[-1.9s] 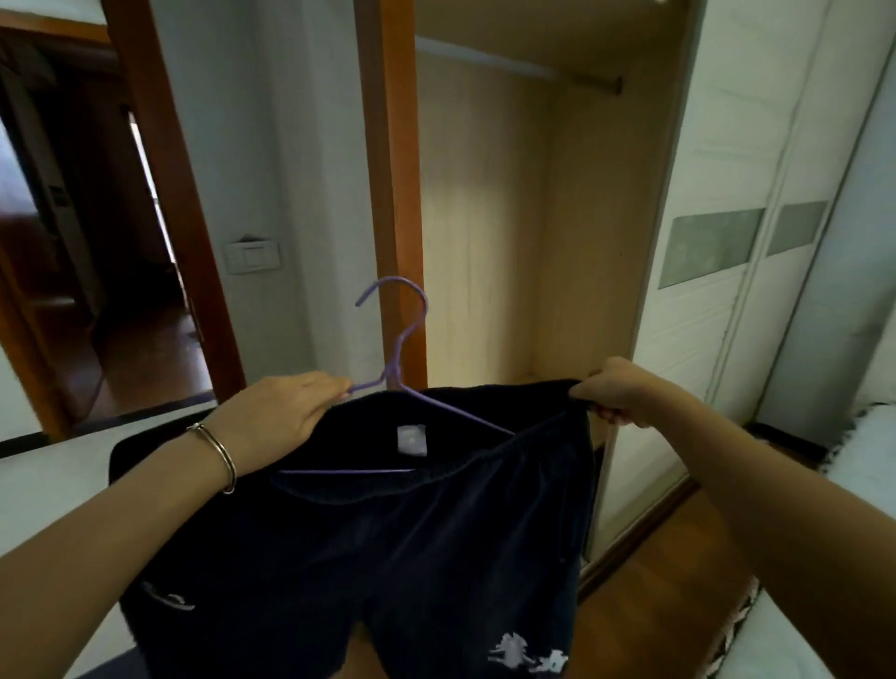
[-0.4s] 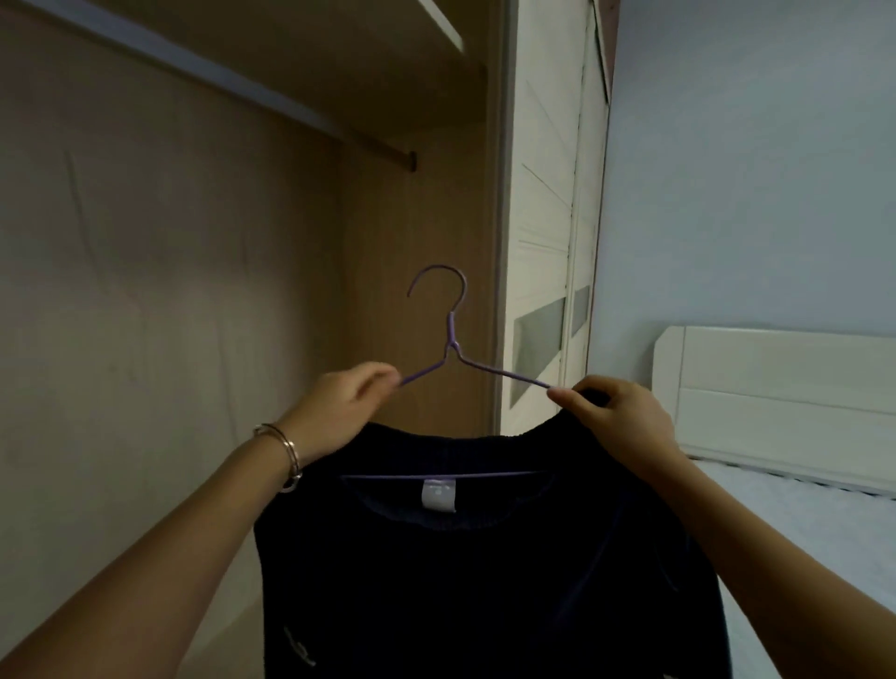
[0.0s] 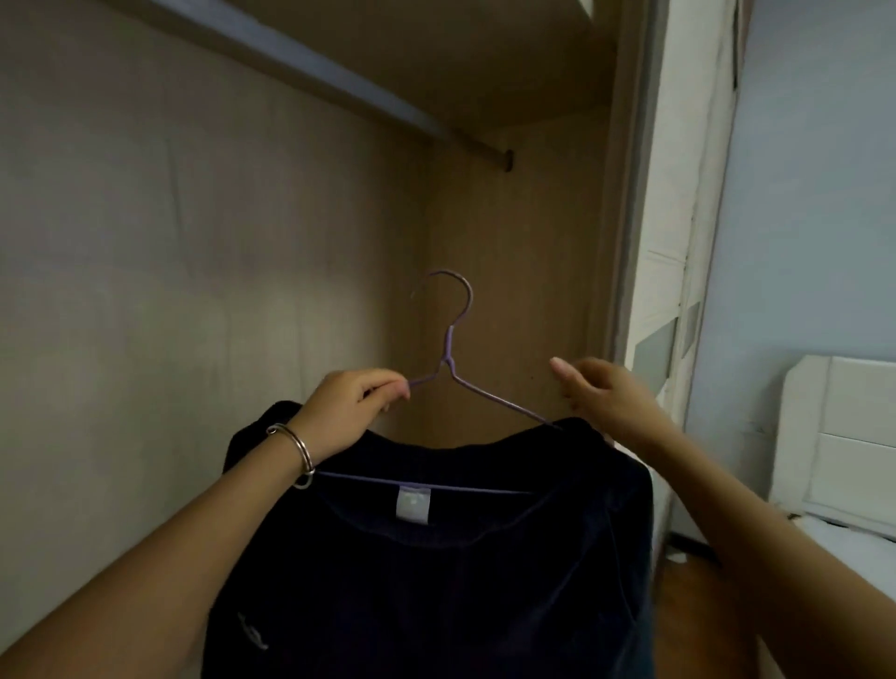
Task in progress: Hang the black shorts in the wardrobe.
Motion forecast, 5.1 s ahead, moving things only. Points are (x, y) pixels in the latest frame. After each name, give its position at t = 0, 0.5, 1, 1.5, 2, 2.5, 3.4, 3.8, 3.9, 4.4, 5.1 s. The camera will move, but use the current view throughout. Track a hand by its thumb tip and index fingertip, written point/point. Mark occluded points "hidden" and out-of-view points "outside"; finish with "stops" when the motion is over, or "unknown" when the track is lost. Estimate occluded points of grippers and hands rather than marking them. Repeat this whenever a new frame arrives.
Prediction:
black shorts on purple hanger: (434, 581) (377, 512) (364, 420) (342, 320) (386, 335) (461, 350) (419, 370) (442, 450) (442, 450) hidden hidden
left hand: (402, 384)/(415, 400) (304, 319)/(331, 332) (322, 240)/(307, 224) (371, 63)/(385, 97) (397, 150)/(411, 154) (437, 226)/(452, 226) outside unknown
right hand: (550, 357)/(561, 390) (472, 366)/(465, 382) (454, 300)/(429, 328) (410, 102)/(393, 112) (415, 161)/(422, 172) (481, 204)/(488, 214) (511, 564)/(515, 548) unknown

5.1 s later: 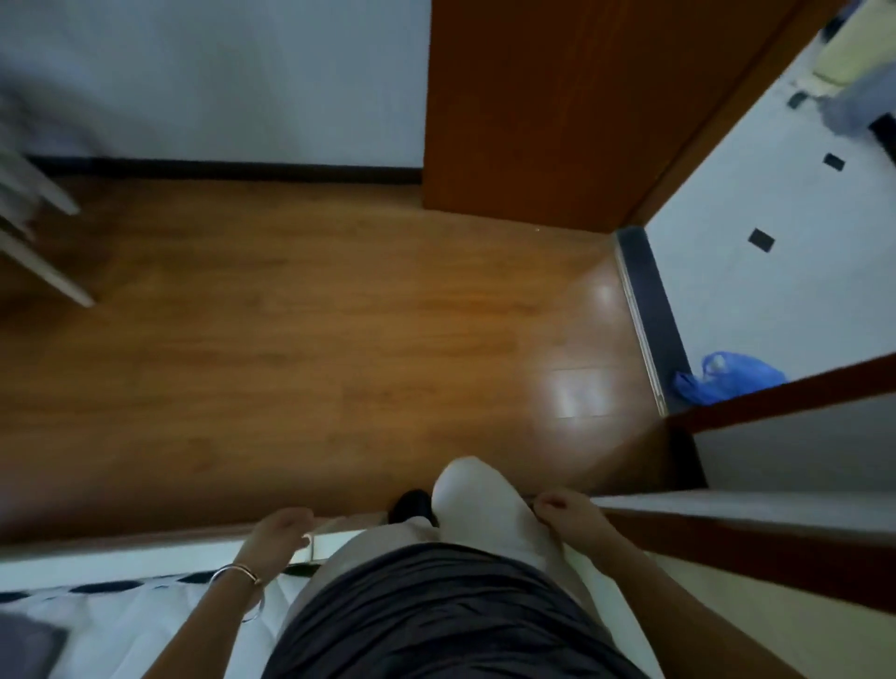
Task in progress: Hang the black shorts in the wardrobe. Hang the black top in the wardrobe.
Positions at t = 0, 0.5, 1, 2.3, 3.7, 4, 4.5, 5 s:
left hand: (308, 528)/(314, 521) (286, 417)/(292, 417) (192, 480)/(202, 473) outside outside outside outside unknown
right hand: (538, 509)/(536, 530) (459, 293)/(458, 298) (236, 248)/(242, 258) outside outside outside outside unknown

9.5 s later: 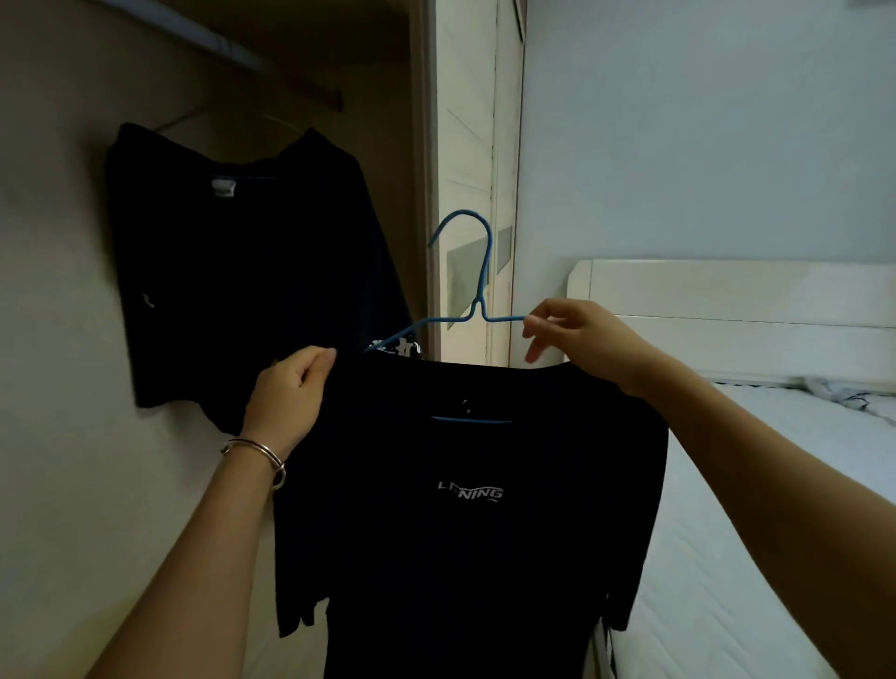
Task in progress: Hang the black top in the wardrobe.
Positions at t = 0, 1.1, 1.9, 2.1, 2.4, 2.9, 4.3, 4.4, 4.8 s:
black T-shirt on blue hanger: (469, 532) (285, 315) outside outside outside (12, 397) hidden hidden hidden
left hand: (333, 349)/(341, 378) (130, 137)/(142, 153) outside outside outside outside outside outside unknown
right hand: (520, 312)/(518, 333) (306, 174)/(309, 198) outside outside outside (3, 332)/outside outside outside unknown

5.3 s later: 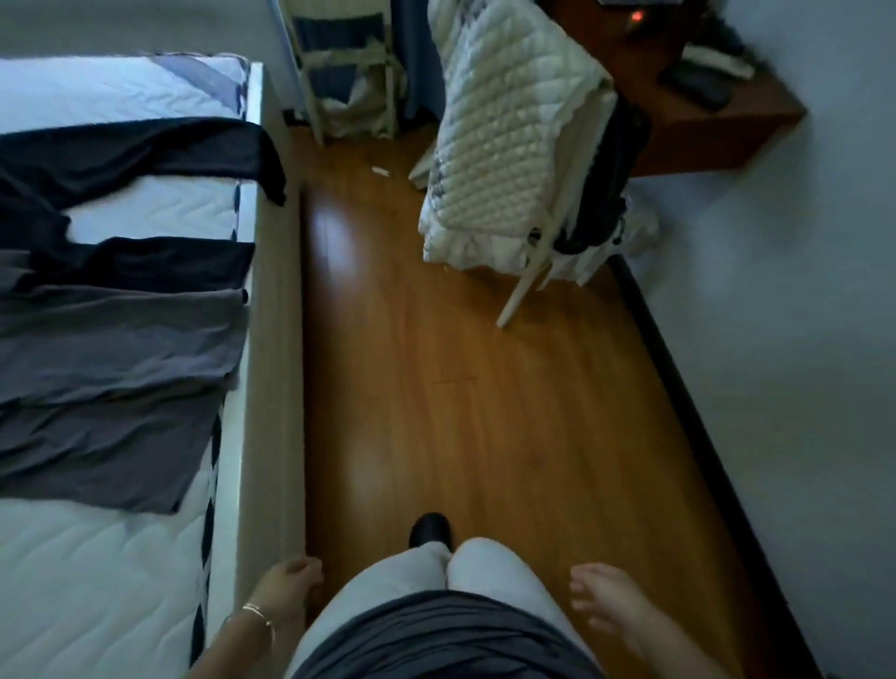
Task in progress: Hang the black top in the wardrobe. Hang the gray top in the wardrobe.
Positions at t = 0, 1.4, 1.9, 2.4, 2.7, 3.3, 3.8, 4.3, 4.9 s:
gray T-shirt on blue hanger: (105, 392) (105, 392) (105, 392) (105, 392) (49, 393) outside outside outside outside
right hand: (575, 574)/(566, 579) (253, 235)/(252, 236) (2, 264)/(9, 268) outside outside outside outside unknown

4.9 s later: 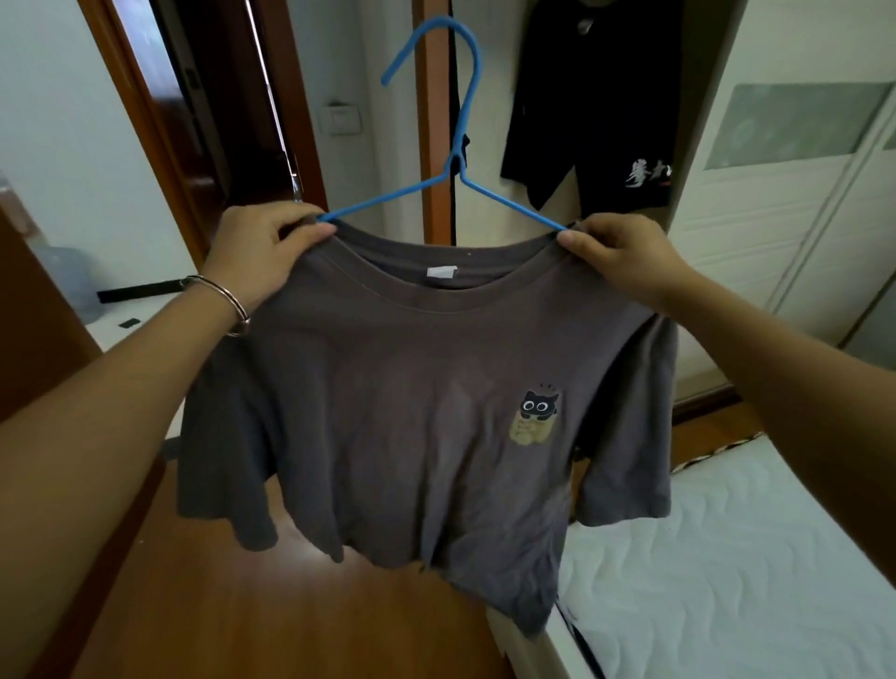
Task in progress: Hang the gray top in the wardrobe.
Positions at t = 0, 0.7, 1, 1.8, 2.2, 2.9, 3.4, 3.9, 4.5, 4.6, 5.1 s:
gray T-shirt on blue hanger: (427, 413) (459, 272) (515, 248) (616, 266) (622, 208) (538, 119) (494, 93) (444, 112) (431, 133) (430, 135) (407, 134)
left hand: (326, 216)/(320, 194) (454, 352)/(449, 353) (497, 197)/(511, 198) (575, 130)/(576, 137) (581, 91)/(585, 83) (544, 33)/(535, 12) outside outside outside/(470, 2) (484, 18)/(472, 21) (464, 152)/(458, 155)
right hand: (558, 234)/(573, 262) (576, 92)/(572, 103) (610, 90)/(609, 102) (711, 117)/(705, 129) (701, 81)/(695, 89) (596, 4)/(586, 15) outside outside outside outside (476, 98)/(472, 106)

